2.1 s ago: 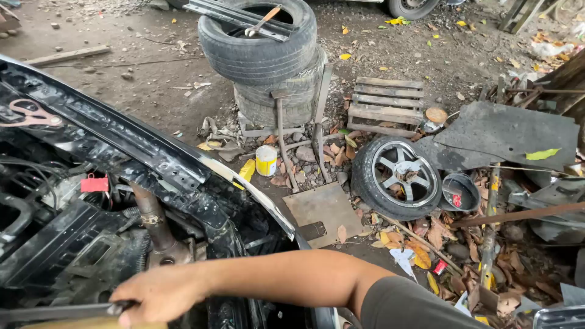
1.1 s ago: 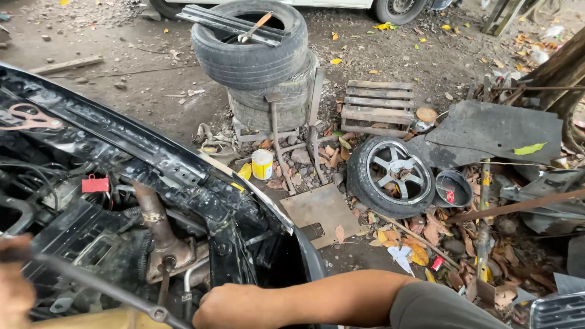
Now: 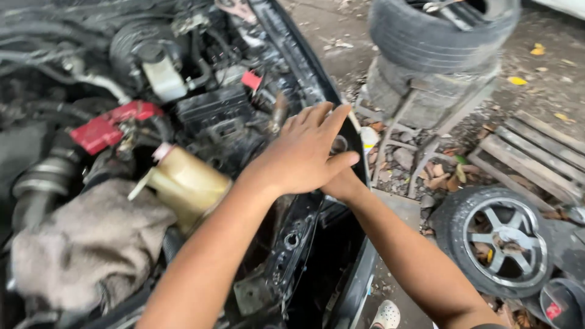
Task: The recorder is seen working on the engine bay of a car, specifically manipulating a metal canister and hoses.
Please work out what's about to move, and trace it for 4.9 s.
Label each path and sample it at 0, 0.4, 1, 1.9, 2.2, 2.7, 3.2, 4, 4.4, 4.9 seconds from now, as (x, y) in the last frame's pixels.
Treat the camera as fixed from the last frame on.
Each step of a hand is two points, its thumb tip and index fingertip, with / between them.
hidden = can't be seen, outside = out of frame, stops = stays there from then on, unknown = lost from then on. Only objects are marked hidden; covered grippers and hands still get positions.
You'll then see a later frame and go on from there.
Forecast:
L-shaped lug wrench with hooked crank rod: (315, 157) (285, 161) (280, 209) (232, 212) (198, 186) (206, 197) (208, 200) (241, 203) (252, 218) (228, 219)
left hand: (348, 160)/(340, 109) (241, 227)/(231, 221) (211, 171)/(213, 164) (179, 219)/(182, 206) (204, 295)/(167, 257) (213, 267)/(206, 259) (203, 272)/(190, 259) (272, 277)/(255, 259) (277, 305)/(267, 273) (208, 291)/(198, 270)
right hand: (297, 168)/(295, 150) (300, 137)/(297, 137) (337, 284)/(350, 272) (206, 311)/(214, 307) (202, 253)/(197, 263) (185, 145)/(177, 125) (215, 160)/(208, 133) (240, 157)/(213, 134) (255, 168)/(247, 153) (253, 180)/(258, 163)

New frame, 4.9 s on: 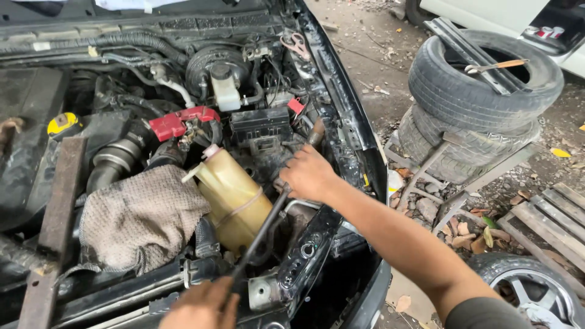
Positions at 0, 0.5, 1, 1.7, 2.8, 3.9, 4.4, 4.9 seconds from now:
L-shaped lug wrench with hooked crank rod: (263, 230) (248, 181) (267, 164) (290, 141) (328, 155) (312, 227) (297, 219) (308, 183)
left hand: (236, 295)/(229, 273) (197, 175)/(178, 158) (237, 110)/(213, 101) (279, 75)/(280, 74) (313, 170)/(304, 147) (267, 199)/(266, 197) (276, 169)/(274, 166) (292, 135)/(291, 122)
right hand: (290, 198)/(297, 183) (305, 209)/(309, 192) (293, 206)/(291, 185) (301, 194)/(298, 169) (324, 148)/(328, 138) (375, 273)/(371, 278) (318, 299)/(324, 297) (334, 236)/(341, 245)

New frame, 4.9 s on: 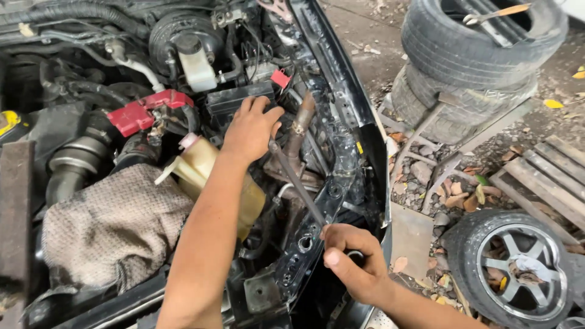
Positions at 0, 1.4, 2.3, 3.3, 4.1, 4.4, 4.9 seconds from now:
L-shaped lug wrench with hooked crank rod: (298, 186) (235, 201) (218, 172) (225, 160) (264, 140) (318, 126) (299, 170)
left hand: (277, 125)/(274, 110) (188, 236)/(180, 229) (124, 130)/(136, 139) (138, 112)/(141, 119) (276, 27)/(273, 29) (400, 122)/(399, 114) (417, 191)/(410, 175)
right hand: (331, 255)/(338, 261) (274, 179)/(282, 151) (293, 196)/(289, 176) (299, 172)/(285, 163) (262, 196)/(264, 182) (240, 165)/(250, 153) (251, 185)/(252, 172)

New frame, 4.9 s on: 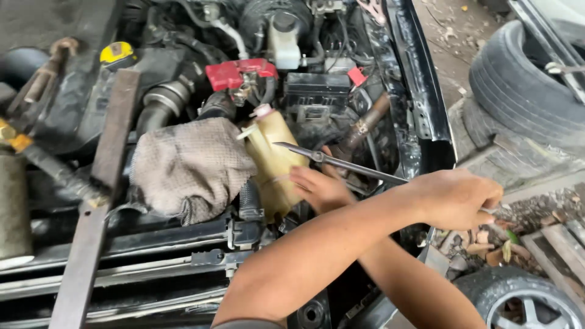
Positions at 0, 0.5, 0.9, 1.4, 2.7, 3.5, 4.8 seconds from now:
L-shaped lug wrench with hooked crank rod: (375, 174) (349, 212) (383, 214) (383, 230) (295, 231) (313, 231) (287, 184)
yellow-handled ball-peen hammer: (32, 153) (32, 153) (32, 153) (32, 153) (20, 152) (413, 179) (439, 125)
left hand: (494, 228)/(487, 211) (482, 216)/(510, 189) (359, 240)/(346, 203) (312, 181)/(310, 180) (75, 196)/(52, 205) (393, 310)/(397, 284) (291, 230)/(291, 217)
right hand: (316, 175)/(316, 164) (441, 225)/(458, 191) (432, 197)/(435, 189) (436, 275)/(438, 267) (305, 309)/(296, 281) (416, 243)/(366, 216) (442, 178)/(462, 145)

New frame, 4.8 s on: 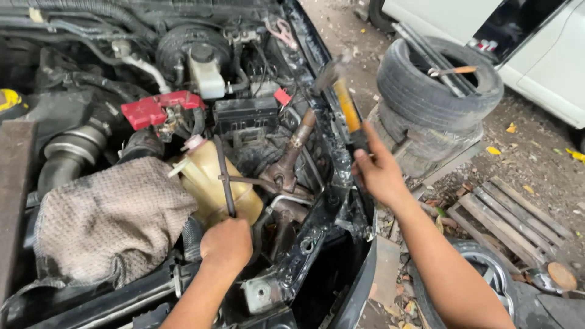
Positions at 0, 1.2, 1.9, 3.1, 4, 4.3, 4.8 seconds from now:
yellow-handled ball-peen hammer: (349, 111) (368, 82) (351, 174) (401, 79) (368, 97) (358, 105) (340, 112)
left hand: (239, 234)/(237, 222) (240, 232)/(239, 223) (250, 235)/(239, 223) (253, 240)/(240, 229) stops
right hand: (357, 152)/(366, 123) (357, 130)/(375, 95) (361, 217)/(366, 186) (390, 133)/(412, 91) (361, 138)/(380, 111) (369, 136)/(375, 103) (352, 132)/(351, 107)

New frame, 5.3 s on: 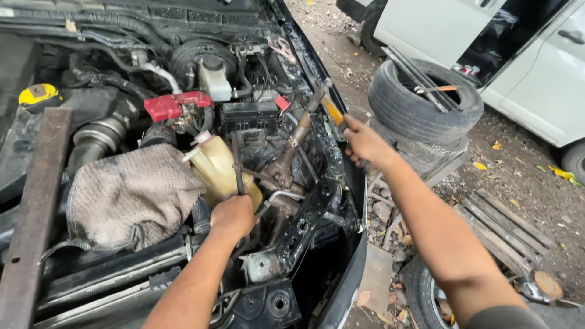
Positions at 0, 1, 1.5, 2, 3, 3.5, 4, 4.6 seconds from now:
L-shaped lug wrench with hooked crank rod: (239, 179) (237, 179) (239, 180) (244, 174) (138, 195) outside outside (134, 192)
yellow-handled ball-peen hammer: (335, 113) (331, 119) (366, 79) (342, 142) (309, 172) (270, 185) (273, 191) (209, 235)
left hand: (256, 219)/(245, 211) (256, 218)/(245, 211) (256, 221)/(246, 211) (250, 206)/(250, 207) (195, 222)/(164, 192) (9, 159)/outside (23, 155)/outside (190, 218)/(121, 195)
right hand: (345, 131)/(345, 111) (357, 124)/(364, 98) (360, 124)/(372, 100) (351, 179)/(358, 155) (331, 199)/(337, 182) (301, 208)/(301, 190) (301, 210)/(300, 190) (248, 261)/(237, 231)

